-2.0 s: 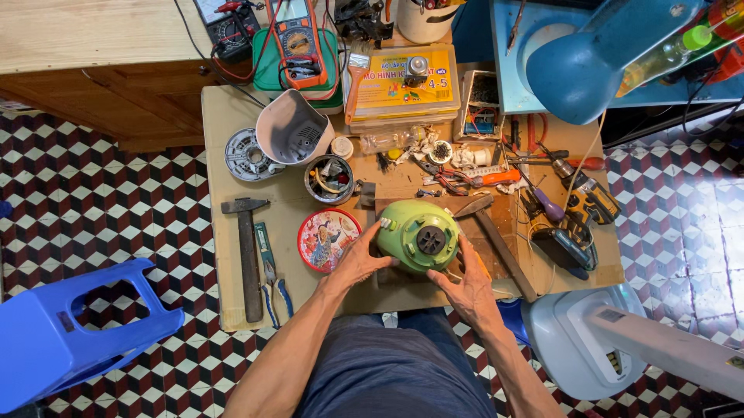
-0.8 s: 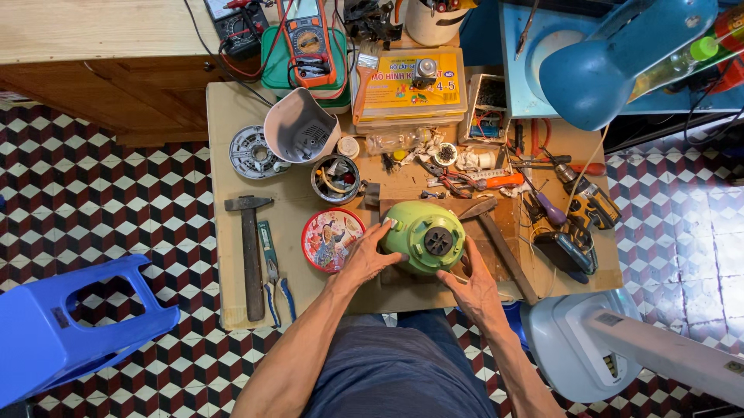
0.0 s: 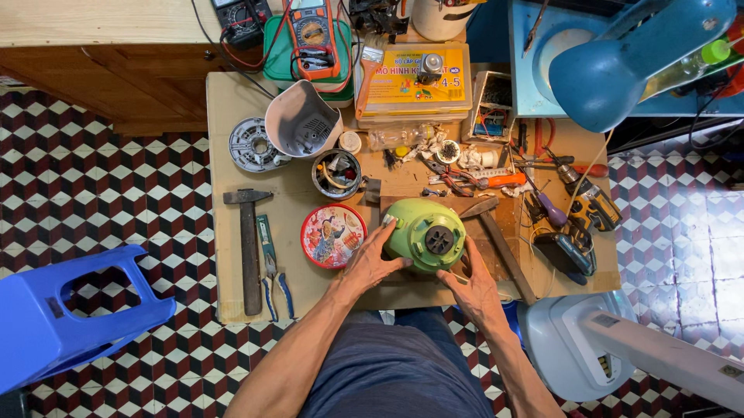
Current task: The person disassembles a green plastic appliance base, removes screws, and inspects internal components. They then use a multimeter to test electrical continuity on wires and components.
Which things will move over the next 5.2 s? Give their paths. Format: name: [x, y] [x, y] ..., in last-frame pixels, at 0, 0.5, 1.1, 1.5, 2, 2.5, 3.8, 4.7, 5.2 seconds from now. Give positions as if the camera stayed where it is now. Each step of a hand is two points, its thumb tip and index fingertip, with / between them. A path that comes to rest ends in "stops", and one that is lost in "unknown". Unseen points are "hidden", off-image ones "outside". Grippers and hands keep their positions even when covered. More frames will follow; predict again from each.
green plastic blender base: [424, 236] [425, 235] [425, 237] [426, 235] [425, 234] [426, 232] [418, 240] [409, 230] [409, 230]
white power cord with plug: hidden hidden hidden hidden hidden hidden [454, 303] [612, 373] [551, 272]
left hand: [410, 264]/[391, 219] [407, 261]/[384, 217] [405, 253]/[388, 216] [411, 263]/[395, 219] [412, 263]/[397, 220] [409, 260]/[395, 219] [436, 277]/[459, 230] [619, 383]/[624, 367] [361, 245]/[369, 243]
right hand: [439, 275]/[465, 234] [440, 275]/[469, 234] [440, 275]/[467, 233] [440, 275]/[469, 233] [439, 275]/[468, 234] [439, 272]/[465, 231] [455, 334]/[459, 332] [628, 399]/[608, 387] [628, 320]/[607, 315]

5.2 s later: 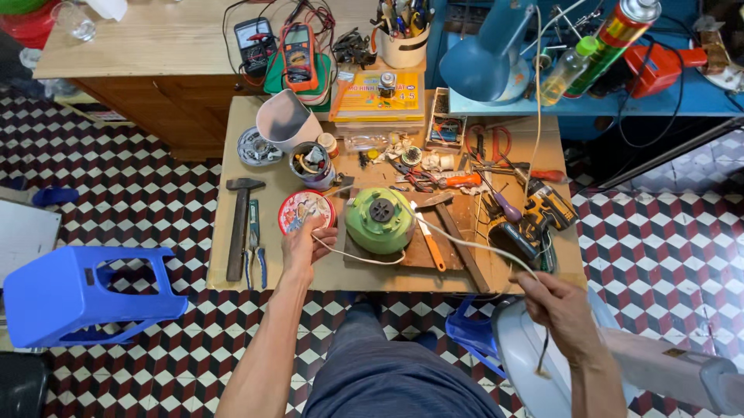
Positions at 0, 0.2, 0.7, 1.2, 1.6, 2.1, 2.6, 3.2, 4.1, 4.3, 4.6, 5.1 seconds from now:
white power cord with plug: [465, 242] [411, 183] [303, 192] [364, 199] [396, 170] [414, 168] [436, 159] [441, 158] [407, 173] [402, 172] [384, 177] [354, 193]
left hand: [308, 216]/[321, 221] [312, 215]/[322, 218] [392, 191]/[410, 175] [381, 183]/[388, 176] [379, 205]/[389, 215] [402, 162]/[409, 162] [421, 151]/[434, 149] [430, 153]/[432, 151] [424, 167]/[422, 175] [411, 168]/[413, 174] [392, 179]/[388, 169] [360, 194]/[358, 186]
right hand: [526, 280]/[514, 281] [483, 206]/[465, 205] [289, 128]/[288, 125] [404, 181]/[395, 176] [390, 171]/[396, 171] [411, 180]/[416, 180] [434, 166]/[433, 169] [439, 169]/[438, 171] [527, 178]/[542, 158] [532, 183]/[544, 169] [529, 183]/[542, 174] [447, 184]/[438, 187]

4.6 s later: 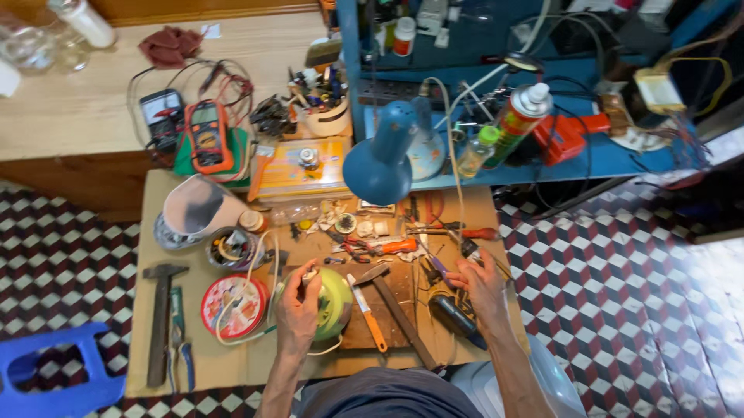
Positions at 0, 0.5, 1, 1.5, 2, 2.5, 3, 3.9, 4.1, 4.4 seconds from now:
white power cord with plug: [308, 275] [277, 294] [203, 292] [171, 235] [165, 193] [201, 177] [146, 242] [145, 246] [142, 245] [140, 244]
orange digital multimeter: [208, 136] [208, 136] [208, 136] [213, 145] [201, 138] [195, 130] [192, 129] [180, 128] [175, 125] [170, 124]
left hand: [316, 278]/[314, 263] [282, 295]/[282, 283] [207, 292]/[217, 281] [171, 232]/[186, 229] [164, 190]/[173, 185] [205, 181]/[194, 163] stops
right hand: [465, 264]/[480, 249] [380, 271]/[374, 270] [230, 199]/[237, 191] [212, 154]/[220, 147] [207, 147]/[215, 142] [209, 143]/[223, 148] [214, 142]/[227, 151] [211, 147]/[213, 142] stops

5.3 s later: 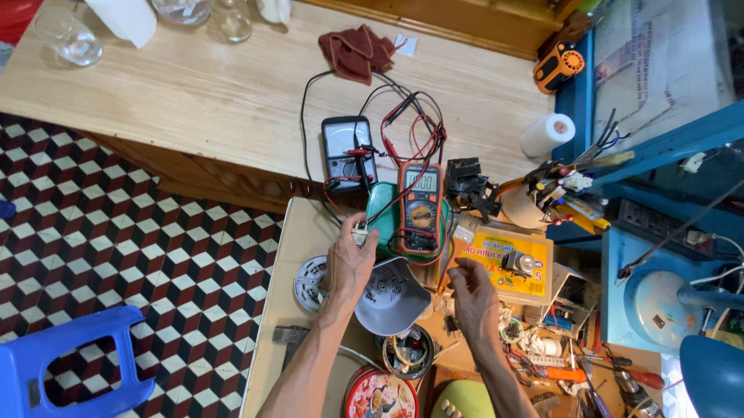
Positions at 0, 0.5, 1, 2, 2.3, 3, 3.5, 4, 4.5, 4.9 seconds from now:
white power cord with plug: [359, 233] [357, 237] [314, 263] [290, 260] [277, 258] [341, 405] outside outside outside outside
red test probe with lead: [394, 114] [381, 214] [383, 175] [585, 128] [602, 244] [378, 365] [447, 378] [448, 374] [433, 377] [404, 373]
black test probe with lead: [406, 103] [406, 103] [406, 147] [525, 155] [555, 245] [368, 353] [334, 368] [415, 359] [398, 354] [377, 352]
left hand: [378, 233]/[365, 218] [373, 235]/[364, 226] [334, 257]/[327, 256] [303, 257]/[296, 255] [290, 261]/[284, 254] [357, 392]/[371, 387] outside outside outside/[360, 396] outside/[373, 413]
right hand: [455, 270]/[456, 262] [431, 268]/[412, 272] [429, 107]/[406, 119] unknown

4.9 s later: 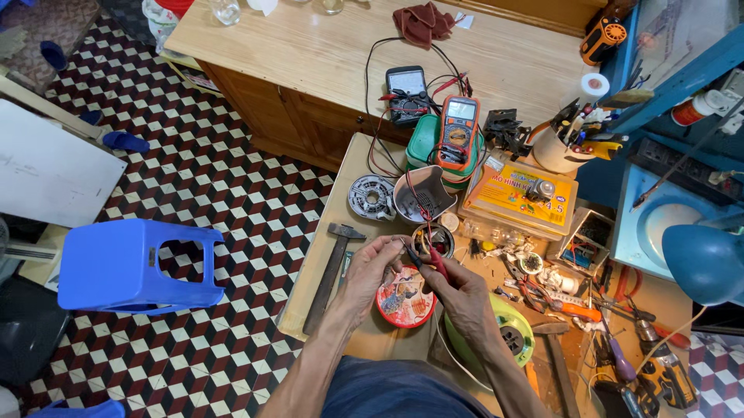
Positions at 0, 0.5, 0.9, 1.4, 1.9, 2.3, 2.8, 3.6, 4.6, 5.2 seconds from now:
white power cord with plug: [389, 258] [387, 252] [392, 253] [395, 254] [396, 259] [397, 254] [397, 255] [386, 256] [419, 280] [415, 277]
red test probe with lead: [437, 260] [441, 265] [419, 259] [418, 259] [418, 259] [418, 256] [418, 257] [412, 264] [445, 282] [443, 278]
black test probe with lead: [416, 259] [421, 275] [409, 275] [413, 282] [413, 282] [428, 289] [429, 289] [403, 272] [438, 324] [437, 320]
left hand: [397, 244]/[409, 243] [405, 248]/[407, 246] [407, 250]/[404, 243] [407, 252]/[403, 242] [409, 255]/[405, 246] [410, 252]/[405, 243] [407, 252]/[403, 244] [394, 254]/[398, 254] [437, 284]/[438, 274] [435, 280]/[433, 271]
right hand: [428, 272]/[422, 261] [433, 273]/[426, 261] [427, 267]/[415, 255] [426, 266]/[415, 258] [425, 265]/[414, 259] [425, 263]/[414, 256] [427, 261]/[417, 254] [419, 276]/[414, 267] [456, 291]/[451, 282] [449, 287]/[443, 280]

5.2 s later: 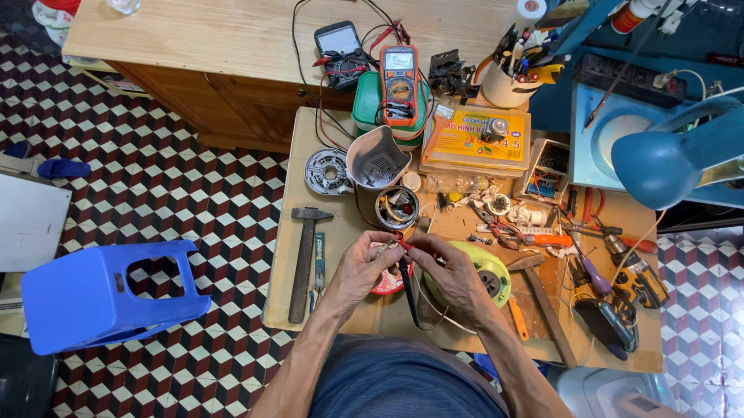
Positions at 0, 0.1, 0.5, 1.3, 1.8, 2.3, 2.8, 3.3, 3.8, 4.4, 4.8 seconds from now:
red test probe with lead: [406, 245] [405, 243] [407, 244] [403, 243] [400, 241] [401, 241] [405, 239] [419, 233] [415, 231] [404, 236] [405, 238]
black test probe with lead: [408, 288] [409, 286] [406, 285] [402, 284] [401, 284] [399, 282] [401, 277] [404, 252] [403, 249] [411, 272] [410, 273]
left hand: [398, 249]/[397, 239] [398, 248]/[397, 239] [398, 249]/[397, 240] [394, 249]/[395, 239] [394, 247]/[394, 236] [394, 246]/[394, 238] [393, 240]/[392, 235] [389, 234]/[389, 229] [389, 235]/[390, 233] [391, 239]/[392, 230] [394, 241]/[394, 234]
right hand: [412, 253]/[407, 247] [412, 252]/[406, 246] [415, 252]/[407, 244] [412, 246]/[401, 241] [410, 245]/[400, 242] [410, 244]/[399, 239] [405, 259]/[416, 239] [403, 265]/[403, 240] [411, 259]/[411, 237] [411, 247]/[405, 231] [413, 250]/[407, 235]

